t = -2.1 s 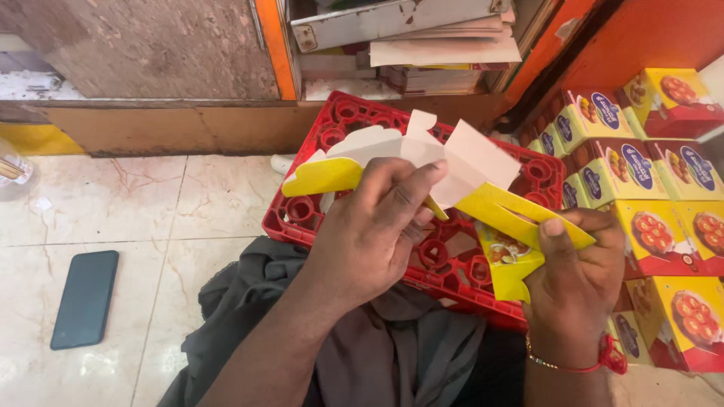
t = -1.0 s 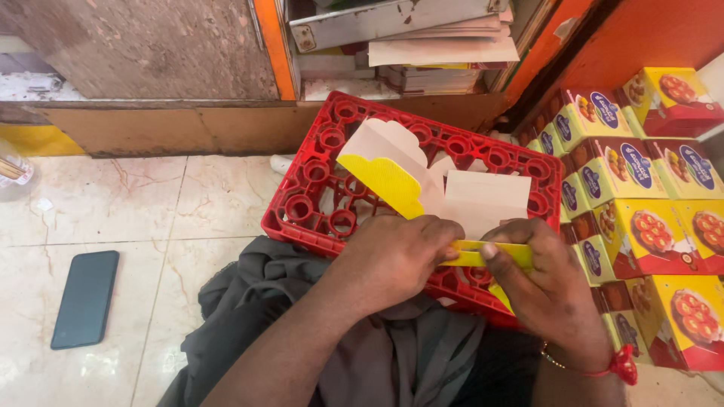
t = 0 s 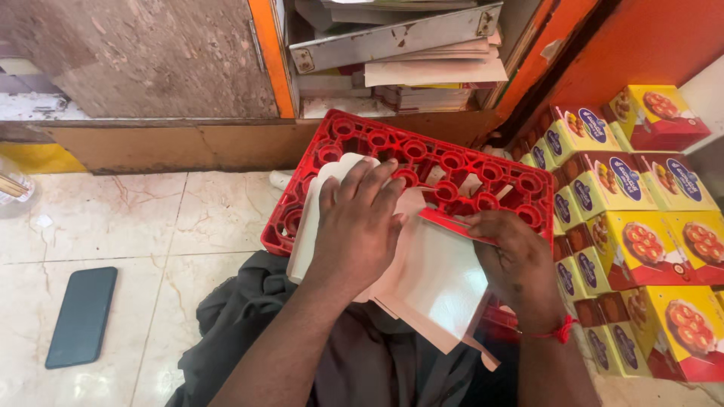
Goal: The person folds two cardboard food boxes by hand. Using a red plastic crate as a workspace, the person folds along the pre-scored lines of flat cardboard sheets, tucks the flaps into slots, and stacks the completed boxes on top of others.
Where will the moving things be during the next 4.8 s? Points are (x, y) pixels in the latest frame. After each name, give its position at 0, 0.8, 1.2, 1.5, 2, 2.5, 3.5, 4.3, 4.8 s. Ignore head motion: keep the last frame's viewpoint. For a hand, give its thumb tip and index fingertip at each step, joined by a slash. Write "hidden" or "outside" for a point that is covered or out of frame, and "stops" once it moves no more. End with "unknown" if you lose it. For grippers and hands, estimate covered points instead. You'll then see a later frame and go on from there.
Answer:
yellow and red cardboard food box: (413, 258) (415, 284) (414, 285) (413, 287) (410, 289) (410, 291) (411, 288) (497, 153) (521, 165)
left hand: (400, 220)/(399, 186) (435, 244)/(438, 238) (445, 248)/(441, 240) (442, 251)/(440, 241) (440, 252)/(437, 245) (423, 234)/(420, 217) (442, 244)/(439, 236) (430, 238)/(441, 226) (451, 267)/(444, 213)
right hand: (476, 239)/(478, 230) (472, 249)/(474, 240) (475, 247)/(478, 239) (474, 248)/(476, 239) (470, 256)/(471, 246) (476, 251)/(479, 241) (455, 249)/(464, 243) (481, 228)/(493, 195) (536, 209)/(525, 202)

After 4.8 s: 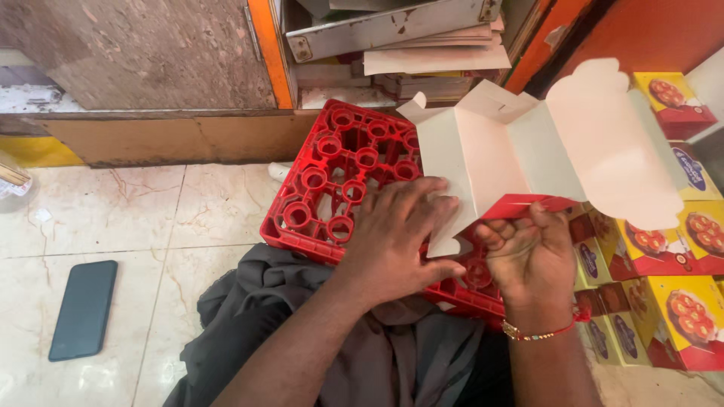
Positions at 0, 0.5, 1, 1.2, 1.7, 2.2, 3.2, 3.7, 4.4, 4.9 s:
yellow and red cardboard food box: (526, 158) (509, 158) (494, 158) (498, 155) (531, 155) (456, 205) (438, 169) (429, 167) (438, 166) (435, 165)
left hand: (453, 262)/(446, 207) (436, 223)/(431, 212) (435, 231)/(436, 214) (438, 237)/(442, 209) (361, 167)/(347, 148) (414, 232)/(410, 183) (421, 213)/(388, 163) (421, 213)/(387, 171) (426, 215)/(392, 171) (428, 218)/(391, 173)
right hand: (540, 203)/(529, 196) (476, 219)/(498, 194) (471, 222)/(488, 193) (467, 229)/(485, 197) (514, 223)/(533, 181) (505, 208)/(494, 192) (438, 228)/(449, 228) (431, 231)/(440, 223) (445, 223)/(452, 216) (446, 221)/(455, 219)

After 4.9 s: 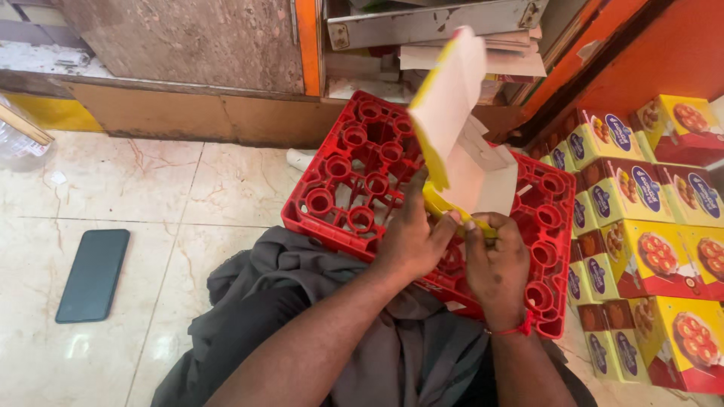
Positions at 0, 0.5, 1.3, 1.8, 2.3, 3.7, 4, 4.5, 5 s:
yellow and red cardboard food box: (467, 164) (470, 164) (452, 164) (477, 157) (476, 162) (491, 175) (485, 178) (446, 203) (460, 205)
left hand: (456, 216)/(422, 168) (454, 215)/(422, 166) (434, 190)/(405, 168) (469, 229)/(461, 180) (455, 224)/(455, 201) (475, 234)/(453, 183) (471, 230)/(463, 210) (443, 190)/(408, 154) (449, 208)/(415, 153)
right hand: (472, 221)/(481, 220) (455, 233)/(473, 209) (469, 216)/(505, 188) (483, 217)/(534, 190) (476, 225)/(537, 187) (468, 235)/(514, 192) (465, 236)/(512, 202) (449, 241)/(492, 213) (456, 249)/(503, 213)

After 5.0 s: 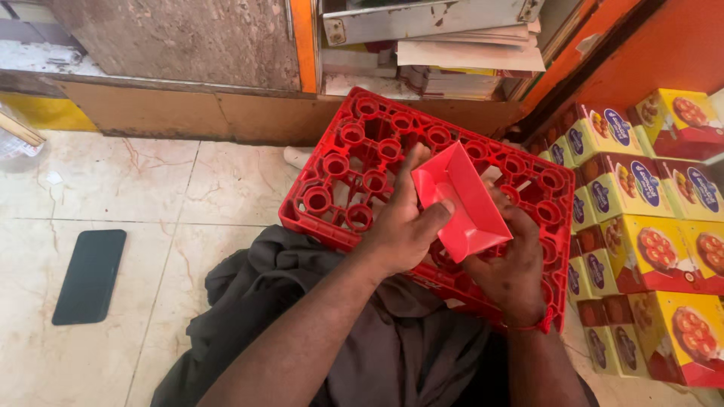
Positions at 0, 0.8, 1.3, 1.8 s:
yellow and red cardboard food box: (460, 201) (485, 252) outside outside
left hand: (451, 205)/(415, 149) (440, 204)/(454, 188) (445, 220)/(437, 194) (450, 241)/(443, 212)
right hand: (457, 246)/(504, 209) (533, 247)/(546, 201) outside outside/(721, 206)

